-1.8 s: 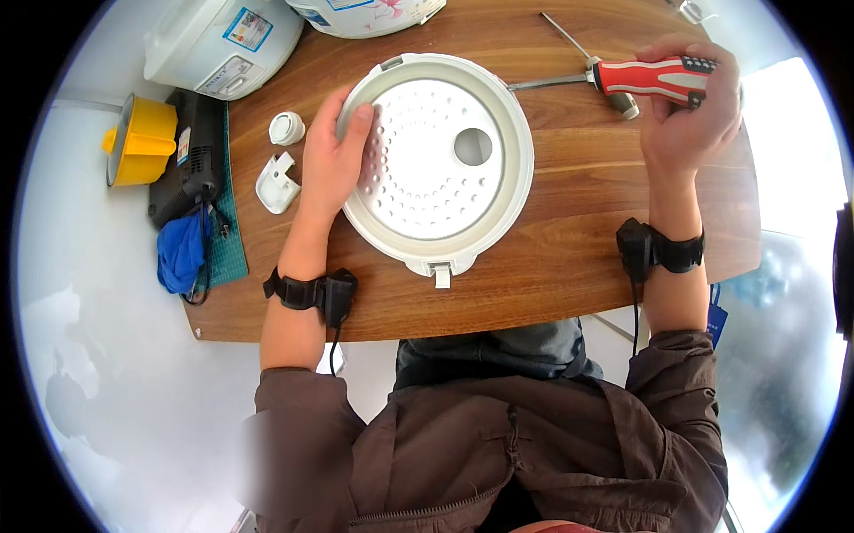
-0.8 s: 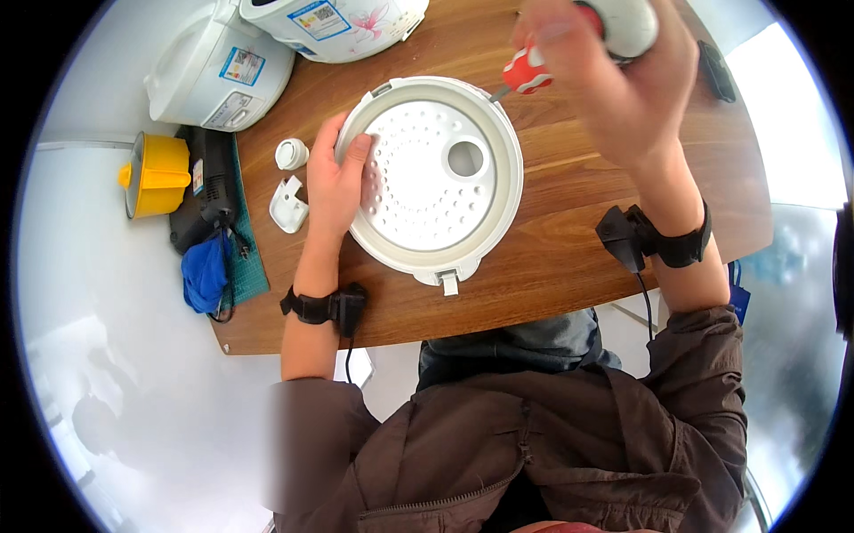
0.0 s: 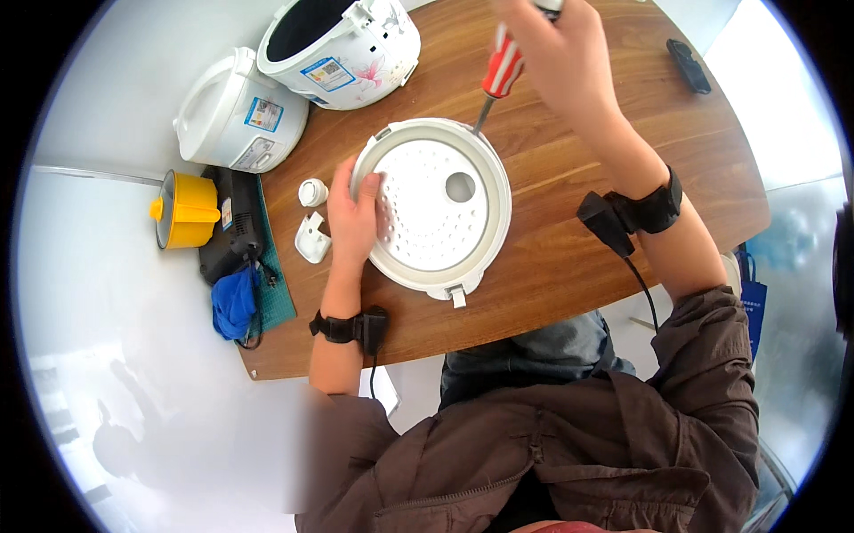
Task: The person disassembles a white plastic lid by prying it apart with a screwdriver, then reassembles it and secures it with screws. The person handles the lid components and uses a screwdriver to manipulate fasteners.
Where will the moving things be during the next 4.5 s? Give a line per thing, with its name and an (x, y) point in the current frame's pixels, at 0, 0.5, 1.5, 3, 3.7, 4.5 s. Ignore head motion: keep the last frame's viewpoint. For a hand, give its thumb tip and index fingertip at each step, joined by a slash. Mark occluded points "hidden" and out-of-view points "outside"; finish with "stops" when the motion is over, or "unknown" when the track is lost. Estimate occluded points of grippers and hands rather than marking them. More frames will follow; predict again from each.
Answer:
red and white flag-pattern screwdriver: (504, 64) (541, 89) (527, 112) (489, 94) (482, 106) (482, 106)
inner lid with dimpled metal plate: (431, 204) (428, 214) (420, 222) (432, 206) (431, 205) (435, 211)
left hand: (377, 170)/(370, 154) (373, 175)/(371, 158) (363, 173)/(366, 158) (366, 169)/(359, 150) (369, 170)/(364, 152) (454, 159)/(463, 127)
right hand: outside/(514, 16) (576, 35)/(561, 60) (556, 67)/(548, 89) (505, 105)/(506, 82) (474, 127)/(454, 126) (461, 129)/(436, 143)

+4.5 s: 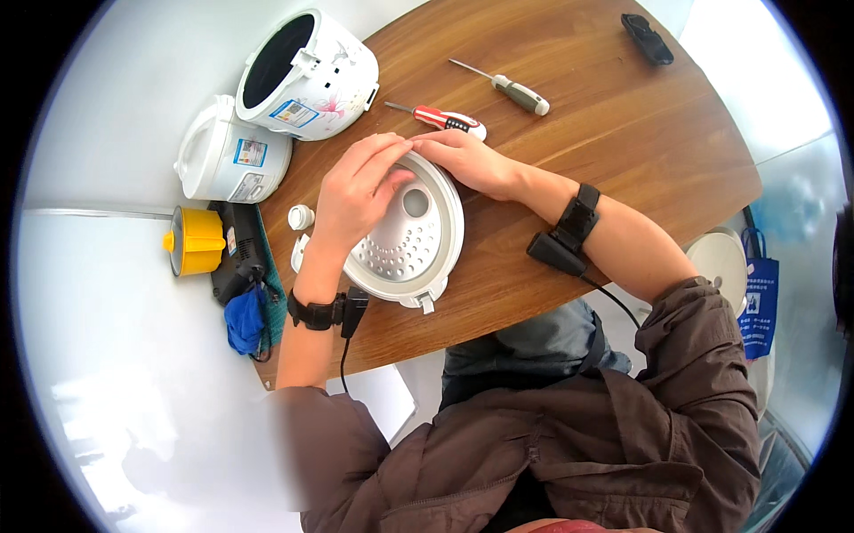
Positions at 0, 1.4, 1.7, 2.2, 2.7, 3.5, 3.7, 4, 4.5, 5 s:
inner lid with dimpled metal plate: (399, 224) (391, 247) (386, 243) (383, 243) (364, 145) (351, 170) (346, 177) (343, 198) (362, 175) (373, 171)
white plastic outer lid shell: (406, 227) (401, 252) (398, 248) (393, 246) (387, 119) (372, 132) (366, 141) (348, 163) (373, 151) (396, 161)
left hand: (409, 175)/(410, 144) (392, 149)/(381, 164) (389, 151)/(375, 168) (403, 161)/(380, 180) (331, 154)/(270, 136) (330, 154)/(291, 123) (330, 172)/(279, 146) (323, 197)/(275, 162) (379, 174)/(297, 136) (422, 189)/(404, 183)
right hand: (414, 145)/(398, 161) (405, 171)/(382, 167) (406, 172)/(380, 167) (406, 173)/(385, 159) (442, 139)/(410, 83) (434, 150)/(402, 97) (430, 155)/(395, 102) (420, 179)/(367, 133) (387, 221)/(377, 85) (423, 124)/(426, 87)

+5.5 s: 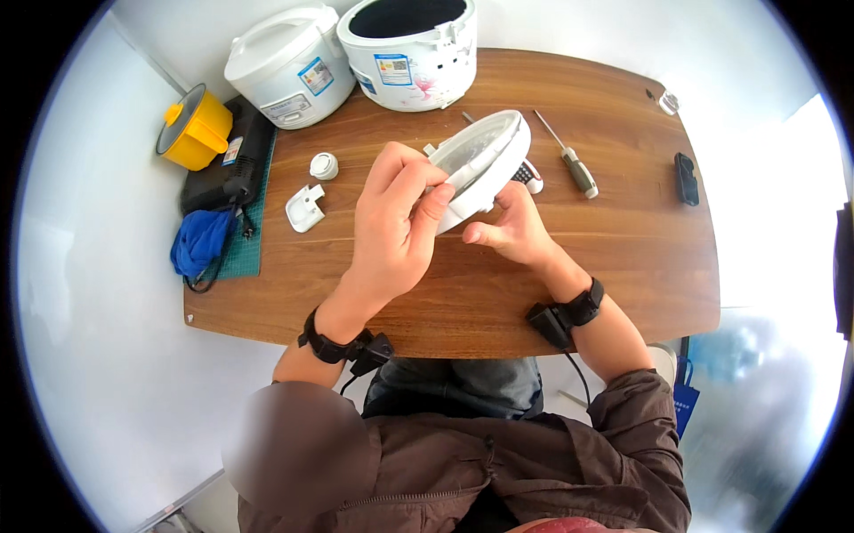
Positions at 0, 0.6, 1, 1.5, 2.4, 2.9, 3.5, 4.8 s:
inner lid with dimpled metal plate: (467, 156) (454, 195) (404, 162) (381, 147) (359, 143) (371, 144) (374, 147) (380, 147)
white plastic outer lid shell: (486, 176) (487, 217) (467, 201) (458, 215) (464, 191) (486, 172) (496, 159) (489, 142)
left hand: (450, 187)/(443, 190) (395, 245)/(389, 228) (319, 197)/(338, 191) (288, 150)/(319, 171) (274, 148)/(303, 124) (283, 147)/(314, 123) (289, 146)/(320, 123) (293, 145)/(324, 123)
right hand: (455, 247)/(454, 175) (440, 286)/(433, 225) (444, 302)/(432, 242) (434, 313)/(427, 262) (462, 253)/(448, 221) (479, 223)/(465, 201) (499, 206)/(486, 190) (547, 177)/(550, 183)

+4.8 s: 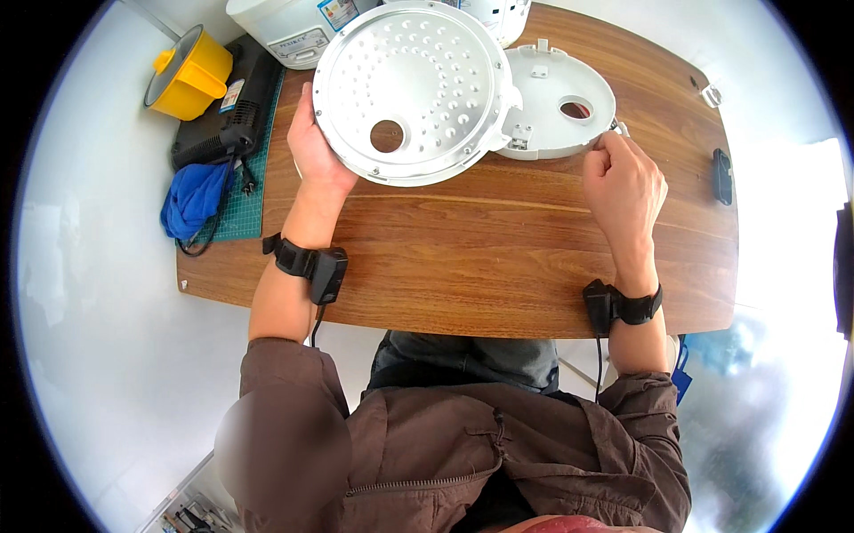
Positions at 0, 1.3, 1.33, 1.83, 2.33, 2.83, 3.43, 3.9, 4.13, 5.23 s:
inner lid with dimpled metal plate: (412, 93) (434, 126) (433, 130) (424, 124) (500, 98) (583, 72) (602, 86) (542, 112) (531, 113) (499, 115)
white plastic outer lid shell: (550, 103) (550, 103) (550, 103) (550, 103) (550, 103) (550, 103) (540, 141) (519, 130) (507, 119) (506, 112)
left hand: (307, 86)/(347, 62) (338, 87)/(377, 68) (338, 87)/(379, 71) (328, 83)/(369, 65) (342, 39)/(416, 22) (470, 83)/(447, 52) (472, 120)/(478, 98) (442, 116)/(445, 96) (428, 107)/(433, 88) (396, 101)/(438, 85)
right hand: (602, 152)/(603, 159) (517, 204)/(498, 179) (516, 207)/(496, 184) (494, 222)/(471, 196) (577, 164)/(582, 140) (639, 125)/(629, 111) (671, 127)/(654, 106) (627, 126)/(603, 112) (609, 131)/(603, 123) (579, 128)/(585, 135)

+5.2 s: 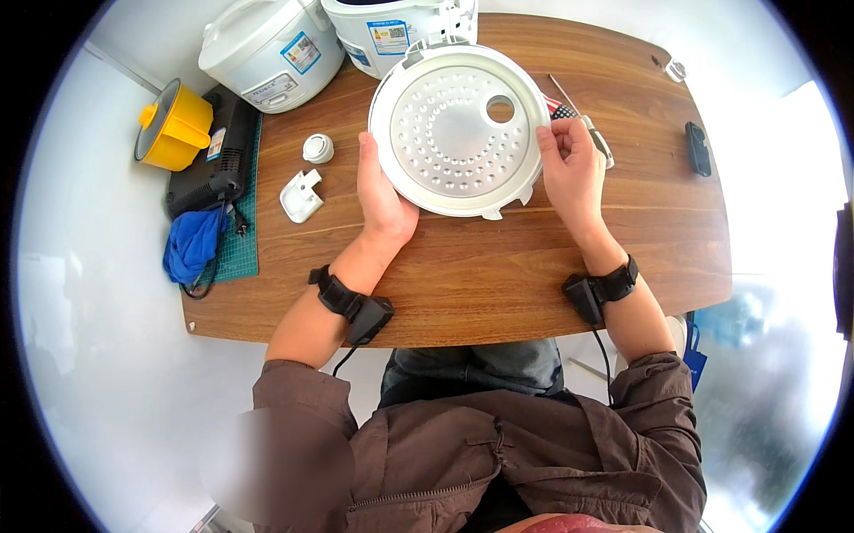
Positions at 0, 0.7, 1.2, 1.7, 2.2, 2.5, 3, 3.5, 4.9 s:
inner lid with dimpled metal plate: (460, 131) (456, 128) (452, 129) (447, 126) (450, 129) (450, 126) (452, 127) (450, 123) (559, 87)
white plastic outer lid shell: (455, 129) (449, 129) (447, 131) (447, 129) (450, 132) (450, 130) (452, 132) (449, 128) (439, 134)
left hand: (363, 133)/(401, 111) (358, 135)/(399, 112) (356, 134)/(397, 112) (381, 124)/(395, 110) (392, 126)/(396, 115) (390, 123)/(393, 116) (392, 120)/(398, 119) (390, 120)/(392, 112) (360, 121)/(390, 110)
right hand: (540, 129)/(547, 135) (533, 131)/(540, 138) (524, 138)/(542, 146) (519, 141)/(539, 147) (518, 141)/(524, 117) (519, 141)/(525, 115) (518, 141)/(525, 118) (521, 140)/(526, 112) (639, 113)/(642, 107)

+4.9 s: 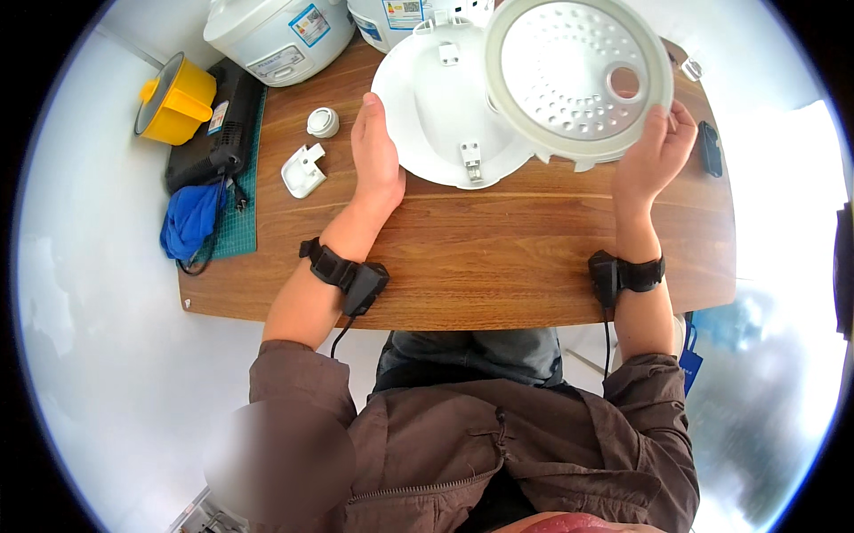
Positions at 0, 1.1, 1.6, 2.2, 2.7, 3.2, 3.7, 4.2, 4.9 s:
inner lid with dimpled metal plate: (576, 73) (612, 69) (600, 68) (597, 67) (598, 81) (573, 87) (564, 86) (561, 85) (541, 94)
white plastic outer lid shell: (455, 107) (476, 101) (418, 61) (471, 83) (495, 116) (489, 126) (495, 145) stops
left hand: (369, 95)/(400, 86) (397, 109)/(424, 106) (405, 104)/(451, 109) (403, 104)/(426, 98) (400, 101)/(428, 94) (407, 101)/(433, 97) (413, 100)/(440, 107) (414, 97)/(427, 83) (406, 100)/(397, 81)
right hand: (658, 106)/(660, 101) (654, 111)/(641, 94) (646, 109)/(628, 91) (648, 108)/(628, 90) (651, 98)/(629, 77) (643, 96)/(622, 80) (640, 97)/(620, 84) (635, 99)/(616, 87) (630, 96)/(615, 85)

